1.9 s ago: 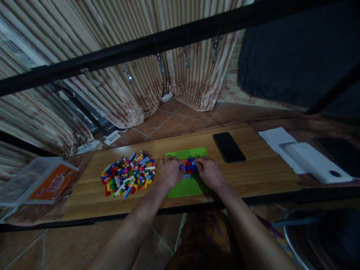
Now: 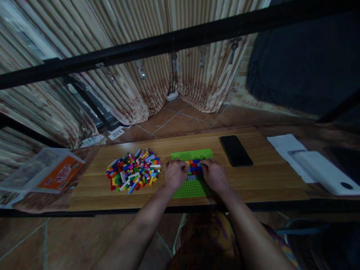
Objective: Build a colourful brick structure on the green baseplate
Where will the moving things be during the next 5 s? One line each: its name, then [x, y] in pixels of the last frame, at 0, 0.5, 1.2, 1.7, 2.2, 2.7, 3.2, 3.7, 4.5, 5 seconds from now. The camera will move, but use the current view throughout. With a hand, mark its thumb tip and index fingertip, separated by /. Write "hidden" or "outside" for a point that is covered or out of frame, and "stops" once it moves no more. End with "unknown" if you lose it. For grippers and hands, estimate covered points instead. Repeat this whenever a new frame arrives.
left hand: [187, 168]/[189, 170] [189, 173]/[190, 169] [190, 183]/[193, 172] [191, 183]/[193, 173] [192, 183]/[194, 173] [192, 184]/[194, 173] [192, 181]/[191, 170] [199, 185]/[197, 169] [189, 187]/[187, 171] [128, 189]/[129, 179]
right hand: [204, 165]/[199, 165] [204, 165]/[199, 164] [190, 171]/[185, 167] [190, 170]/[185, 167] [191, 170]/[184, 167] [189, 170]/[183, 167] [203, 160]/[200, 159] [203, 162]/[201, 160] [203, 166]/[201, 164] [202, 168]/[200, 166]

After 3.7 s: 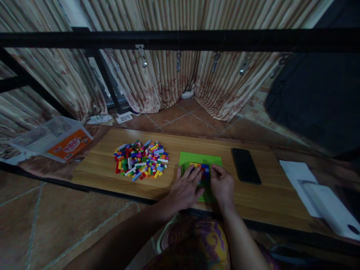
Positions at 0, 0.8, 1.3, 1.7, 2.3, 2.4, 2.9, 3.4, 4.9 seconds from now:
lime green brick: hidden hidden hidden hidden hidden [170, 172] [187, 175] [194, 173] [196, 175]
left hand: [204, 190]/[205, 173] [194, 189]/[196, 173] [133, 176]/[136, 167] [140, 164]/[148, 157] [156, 168]/[157, 169] [167, 175]/[168, 178] [189, 180]/[185, 178] [194, 174]/[193, 173] [194, 178]/[196, 175]
right hand: [213, 168]/[210, 166] [211, 172]/[208, 169] [210, 173]/[207, 170] [209, 173]/[207, 171] [209, 170]/[205, 168] [209, 170]/[206, 168] [212, 169]/[207, 166] [200, 174]/[195, 170] [200, 177]/[196, 175]

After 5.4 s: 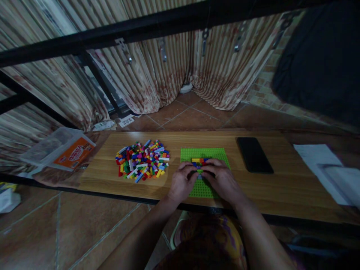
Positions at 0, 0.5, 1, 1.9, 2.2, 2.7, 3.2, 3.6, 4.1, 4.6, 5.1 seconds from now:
left hand: [197, 173]/[199, 171] [195, 174]/[199, 170] [198, 178]/[203, 173] [201, 182]/[203, 177] [203, 183]/[202, 175] [173, 187]/[175, 173] [118, 176]/[120, 171] [121, 171]/[122, 169] [119, 169]/[119, 168] [116, 171]/[118, 169] [118, 174]/[120, 170]
right hand: [204, 173]/[199, 170] [205, 171]/[200, 170] [212, 171]/[202, 173] [211, 174]/[201, 176] [211, 172]/[203, 172] [215, 170]/[210, 168] stops

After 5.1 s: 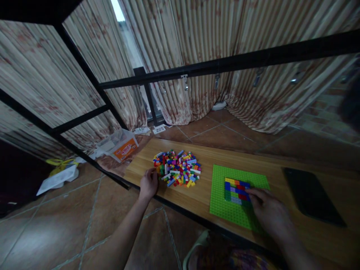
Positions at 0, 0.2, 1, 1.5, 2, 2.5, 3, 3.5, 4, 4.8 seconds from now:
left hand: [155, 172]/[157, 170] [156, 173]/[157, 169] [191, 179]/[196, 175] [194, 177]/[197, 175] [234, 184]/[236, 182] [236, 186]/[237, 185] [237, 194]/[235, 181] [237, 198]/[236, 185] [236, 198]/[236, 186] [245, 208]/[243, 190]
right hand: [252, 195]/[245, 192] [252, 195]/[245, 192] [253, 194]/[244, 191] [252, 194]/[244, 191] [253, 193]/[244, 190] [253, 192]/[244, 190] [253, 192]/[244, 189] [248, 195]/[235, 184] [246, 198]/[234, 185] [258, 195]/[250, 189]

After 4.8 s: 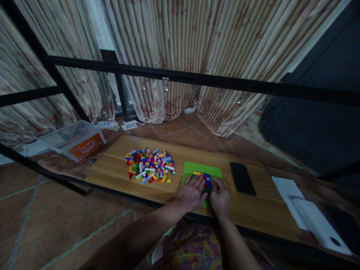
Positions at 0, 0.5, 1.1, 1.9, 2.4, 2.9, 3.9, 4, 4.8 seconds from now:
left hand: [207, 194]/[206, 181] [207, 192]/[206, 181] [208, 194]/[206, 181] [204, 196]/[204, 182] [202, 192]/[202, 185] [206, 195]/[206, 178] [214, 208]/[209, 182] stops
right hand: [215, 183]/[210, 179] [214, 184]/[209, 180] [214, 185]/[209, 181] [214, 185]/[210, 181] [215, 185]/[210, 180] [215, 186]/[210, 181] [188, 171]/[189, 165] [189, 170]/[190, 164] [189, 169]/[194, 161]

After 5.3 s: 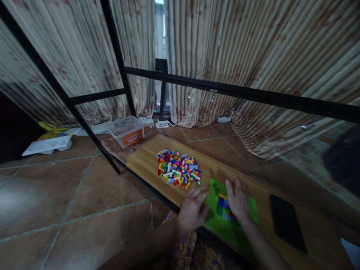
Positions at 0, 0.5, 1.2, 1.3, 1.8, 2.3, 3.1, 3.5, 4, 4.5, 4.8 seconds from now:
white brick: hidden hidden hidden hidden hidden hidden [197, 200] [200, 207] [193, 196] [188, 167] hidden
pale blue-grey brick: hidden hidden hidden hidden [166, 151] [162, 148] [201, 201] [205, 208] [196, 199] [219, 211] [230, 216]
left hand: [207, 207]/[211, 192] [159, 163]/[157, 159] [170, 164]/[170, 157] [174, 165]/[174, 158] [163, 152]/[163, 149] [165, 153]/[164, 150] [206, 209]/[201, 200] [206, 220]/[204, 209] [198, 201]/[196, 200] [186, 170]/[188, 169] [184, 167]/[189, 164]
right hand: [228, 183]/[231, 177] [220, 185]/[230, 179] [220, 185]/[224, 183] [220, 186]/[223, 183] [220, 186]/[222, 184] [220, 185]/[222, 183] [211, 205]/[210, 198] [205, 210]/[201, 208] [197, 199]/[194, 196] [222, 209]/[220, 203] [228, 216]/[229, 210]

